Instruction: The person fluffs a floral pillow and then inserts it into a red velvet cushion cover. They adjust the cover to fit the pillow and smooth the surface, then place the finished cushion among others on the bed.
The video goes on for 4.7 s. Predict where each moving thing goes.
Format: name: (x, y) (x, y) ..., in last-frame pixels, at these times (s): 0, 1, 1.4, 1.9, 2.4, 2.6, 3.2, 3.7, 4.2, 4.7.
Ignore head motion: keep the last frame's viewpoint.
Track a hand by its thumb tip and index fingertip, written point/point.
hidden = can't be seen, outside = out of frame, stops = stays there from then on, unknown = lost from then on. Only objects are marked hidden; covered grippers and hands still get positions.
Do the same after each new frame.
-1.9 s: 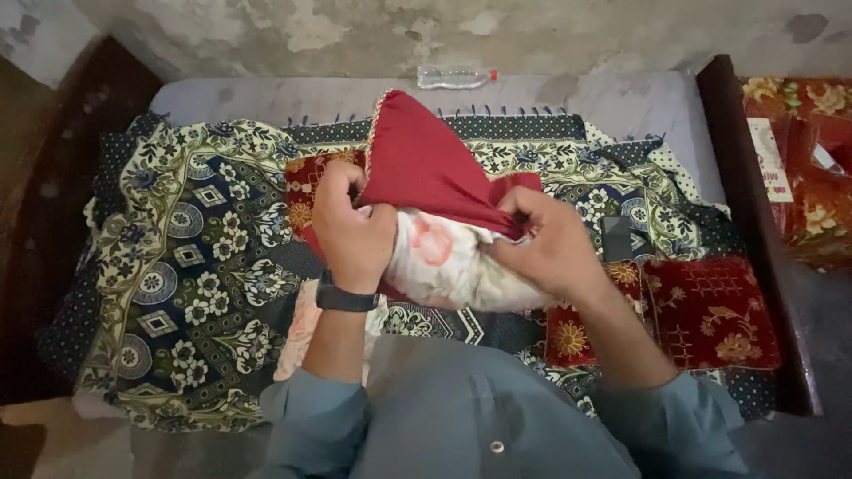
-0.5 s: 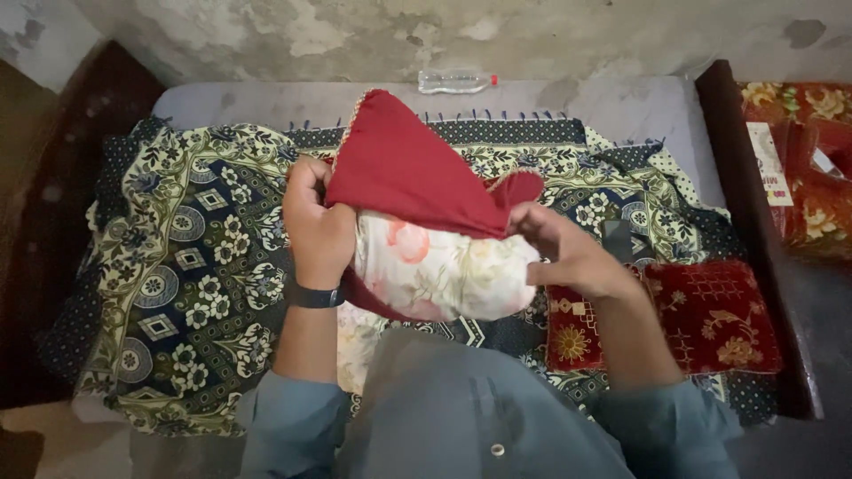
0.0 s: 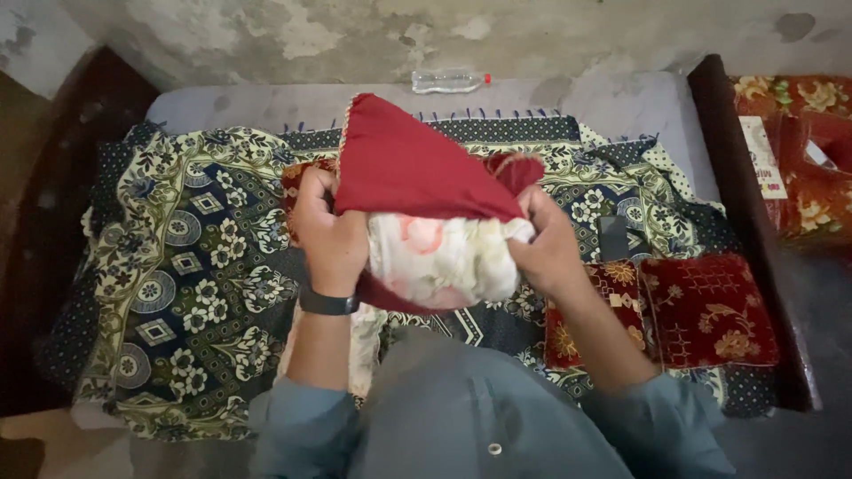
red velvet cushion cover: (419, 180) (430, 191) (458, 237) (428, 297) (430, 293) (433, 301) (444, 305) stops
white floral pillow: (439, 255) (442, 250) (468, 273) (433, 322) (426, 309) (427, 316) (420, 325) (414, 333) (416, 326) (412, 336)
left hand: (350, 203)/(342, 195) (355, 219)/(344, 216) (411, 265)/(399, 256) (394, 311)/(383, 301) (446, 322)/(450, 301) (456, 326)/(461, 306) (466, 335)/(462, 333) (467, 342)/(466, 327) (474, 322)/(470, 314) (469, 328)/(466, 330)
right hand: (501, 239)/(511, 222) (502, 234)/(521, 202) (517, 230)/(529, 228) (468, 301)/(475, 295) (461, 306)/(468, 290) (472, 307)/(472, 294) (466, 310)/(470, 306) (484, 313)/(483, 305) (490, 297)/(495, 306) (479, 310)/(490, 296)

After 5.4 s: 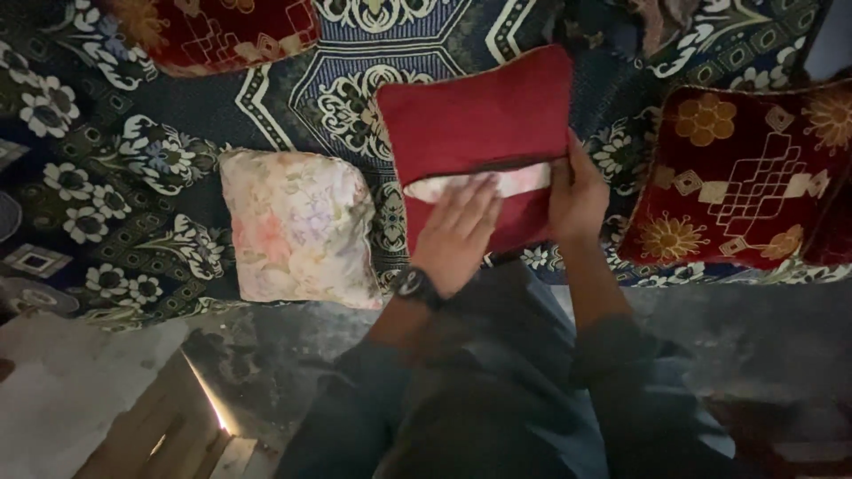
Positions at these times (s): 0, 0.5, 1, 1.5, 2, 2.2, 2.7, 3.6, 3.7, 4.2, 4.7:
red velvet cushion cover: (479, 149) (452, 156) (442, 153) (439, 160) (448, 160) (448, 164) (468, 145) (474, 139) (479, 137) (489, 149) (489, 142)
white floral pillow: (479, 182) (446, 195) (441, 187) (436, 195) (454, 189) (462, 210) (478, 187) (482, 185) (491, 179) (504, 156) (554, 131)
left hand: (489, 231)/(497, 194) (431, 218)/(423, 209) (430, 198)/(417, 193) (413, 215)/(400, 210) (438, 209)/(425, 200) (472, 238)/(433, 160) (482, 214)/(461, 134) (504, 217)/(470, 136) (498, 212)/(476, 137) (495, 144)/(498, 131) (517, 137)/(523, 122)
right hand: (556, 161)/(567, 127) (446, 246)/(451, 201) (451, 205)/(462, 194) (470, 217)/(469, 205) (495, 200)/(487, 180) (453, 245)/(463, 138) (485, 222)/(470, 126) (486, 217)/(479, 129) (478, 209)/(512, 144) (502, 192)/(506, 156) (491, 172)/(497, 152)

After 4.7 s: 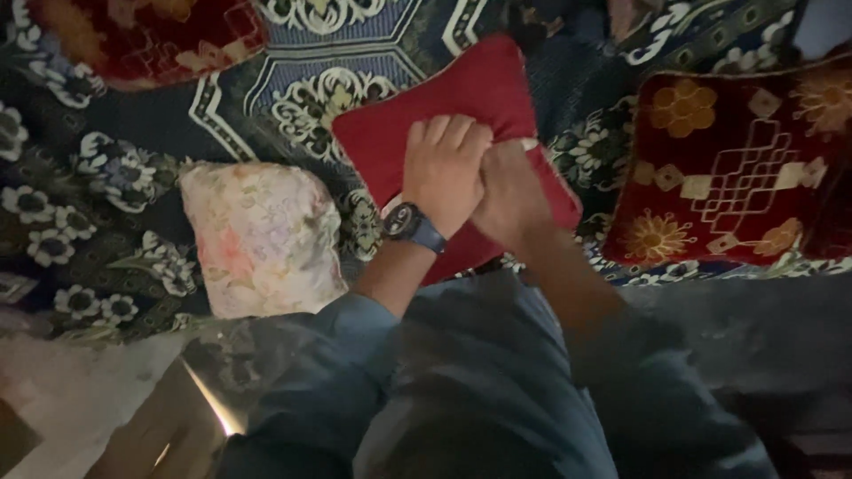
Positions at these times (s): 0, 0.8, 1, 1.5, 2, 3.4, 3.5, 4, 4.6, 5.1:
red velvet cushion cover: (457, 157) (463, 138) (458, 142) (449, 161) (445, 183) (444, 181) (446, 181) (442, 203) (430, 200) (416, 170)
white floral pillow: (522, 144) (403, 207) (410, 210) (430, 221) (437, 247) (456, 207) (458, 212) (446, 250) (444, 241) (439, 222)
left hand: (482, 153)/(486, 138) (485, 166)/(484, 156) (460, 172)/(453, 150) (409, 199)/(400, 178) (388, 242)/(387, 225) (395, 248)/(387, 241) (387, 247)/(380, 241) (415, 274)/(411, 255) (418, 239)/(412, 226) (423, 237)/(416, 225)
right hand: (463, 185)/(468, 164) (488, 158)/(483, 151) (458, 165)/(456, 138) (471, 226)/(470, 220) (485, 234)/(481, 235) (410, 272)/(393, 226) (418, 280)/(396, 237) (456, 274)/(450, 257) (464, 226)/(451, 207) (460, 224)/(461, 203)

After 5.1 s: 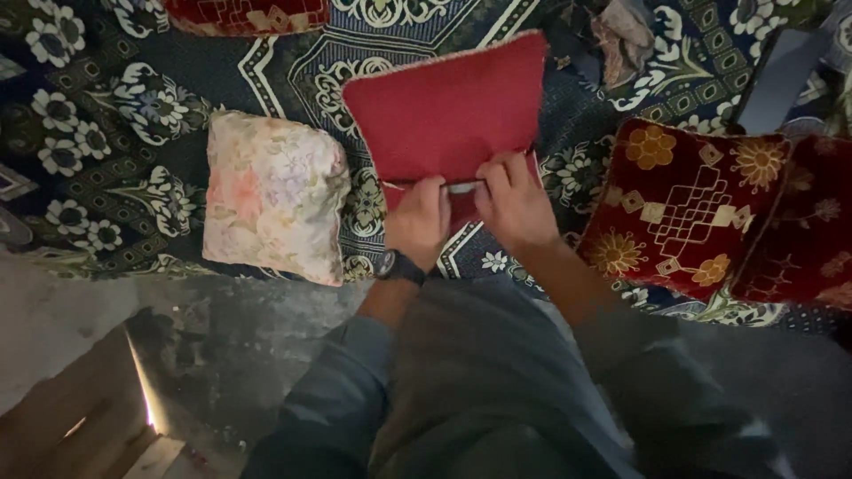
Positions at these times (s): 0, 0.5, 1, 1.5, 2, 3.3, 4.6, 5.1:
red velvet cushion cover: (450, 136) (442, 131) (436, 137) (445, 142) (434, 144) (402, 173) (306, 227) (309, 217)
white floral pillow: (461, 188) (445, 167) (447, 171) (446, 184) (434, 170) hidden hidden hidden
left hand: (442, 202)/(438, 189) (425, 193)/(421, 172) (433, 193)/(430, 191) (427, 218)/(420, 208) (385, 210)/(381, 202) (426, 205)/(417, 204) (321, 262)/(304, 254) (308, 275)/(290, 262)
right hand: (480, 190)/(485, 170) (470, 211)/(461, 177) (475, 198)/(476, 165) (452, 213)/(444, 204) (443, 197)/(432, 178) (451, 249)/(478, 212) (343, 317)/(343, 282) (319, 320)/(312, 298)

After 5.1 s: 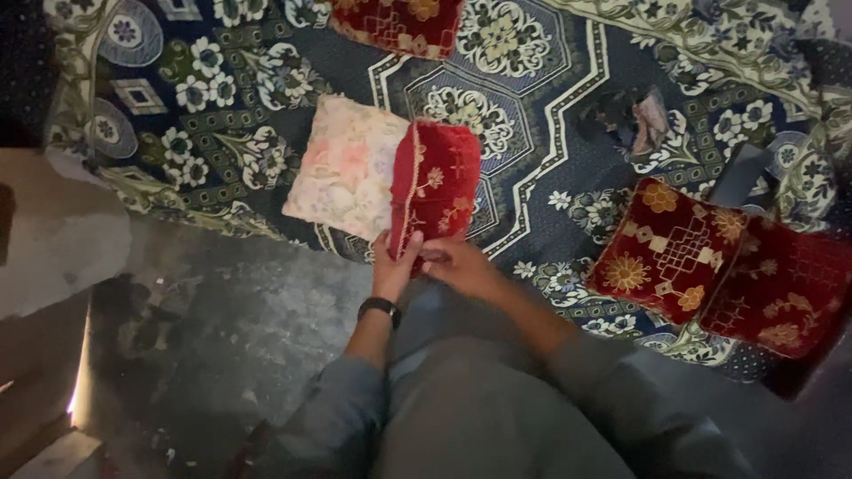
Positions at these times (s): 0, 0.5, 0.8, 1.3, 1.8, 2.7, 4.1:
red velvet cushion cover: (434, 189) (442, 174) (476, 156) (590, 118) outside outside (849, 4)
left hand: (418, 234)/(387, 228) (402, 209)/(395, 198) (393, 176)/(402, 152) (365, 28)/(383, 23) outside outside outside
right hand: (425, 268)/(419, 252) (488, 169)/(499, 148) (556, 121)/(584, 54) outside outside outside outside

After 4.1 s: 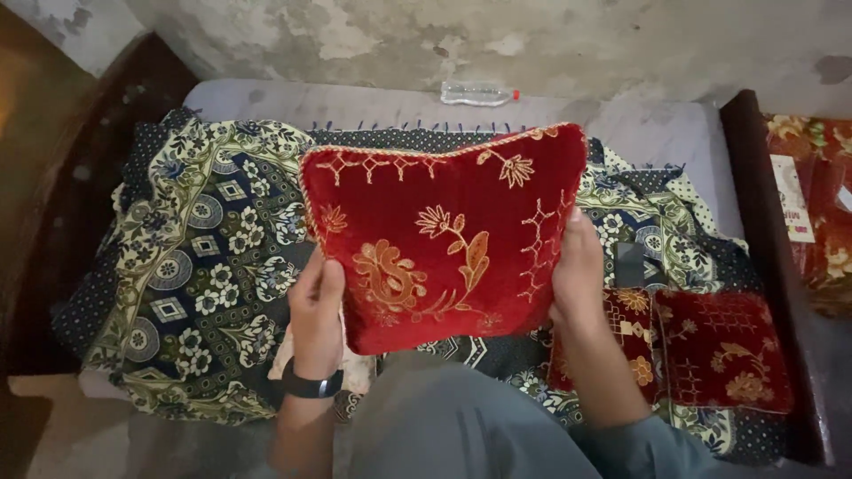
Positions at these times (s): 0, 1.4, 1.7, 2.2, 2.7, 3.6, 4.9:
red velvet cushion cover: (446, 242) (439, 244) (430, 254) (430, 263) (432, 262) (470, 266) (478, 340)
white floral pillow: hidden hidden hidden hidden hidden (465, 257) (474, 337)
left hand: (332, 265)/(339, 236) (319, 257)/(343, 232) (325, 259)/(332, 232) (315, 264)/(335, 263) (290, 263)/(311, 249) (414, 283)/(385, 226) (473, 336)/(431, 310)
right hand: (578, 212)/(548, 207) (585, 216)/(562, 196) (555, 221)/(535, 210) (541, 223)/(525, 215) (568, 225)/(525, 224) (548, 280)/(549, 236) (484, 368)/(519, 334)

